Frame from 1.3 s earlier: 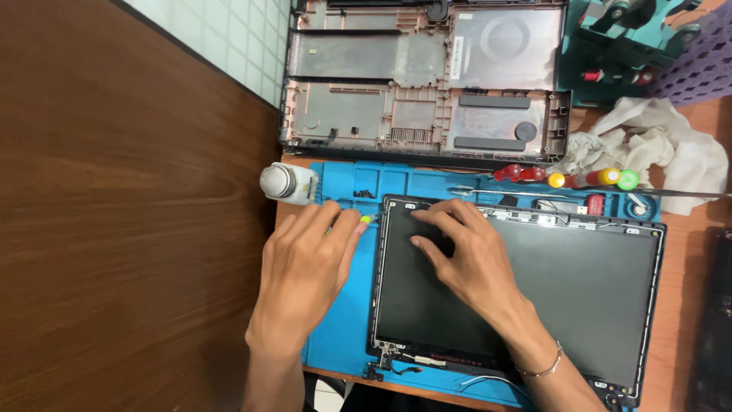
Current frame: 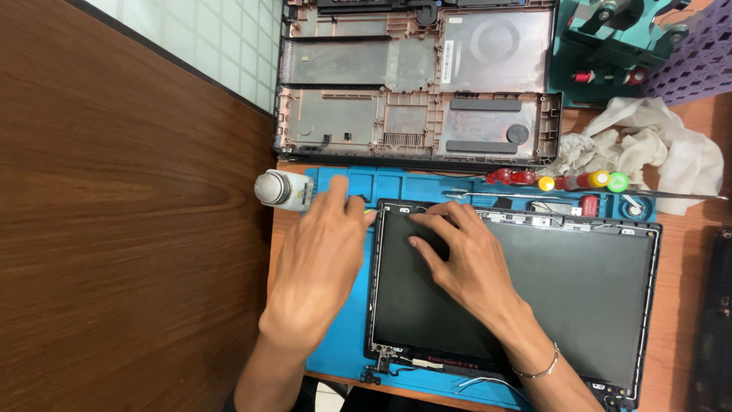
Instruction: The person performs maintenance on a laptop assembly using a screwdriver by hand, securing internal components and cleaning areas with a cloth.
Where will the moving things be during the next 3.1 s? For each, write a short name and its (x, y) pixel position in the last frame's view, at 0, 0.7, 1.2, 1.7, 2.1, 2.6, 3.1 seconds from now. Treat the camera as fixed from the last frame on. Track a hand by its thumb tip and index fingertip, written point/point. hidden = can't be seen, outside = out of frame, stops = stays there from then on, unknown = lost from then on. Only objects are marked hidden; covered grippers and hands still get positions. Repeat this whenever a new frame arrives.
left hand: (366, 219)/(350, 221) (361, 224)/(364, 216) (363, 220)/(361, 214) (359, 221)/(362, 211) (388, 206)/(354, 214) (388, 210)/(363, 213) (385, 213)/(361, 210)

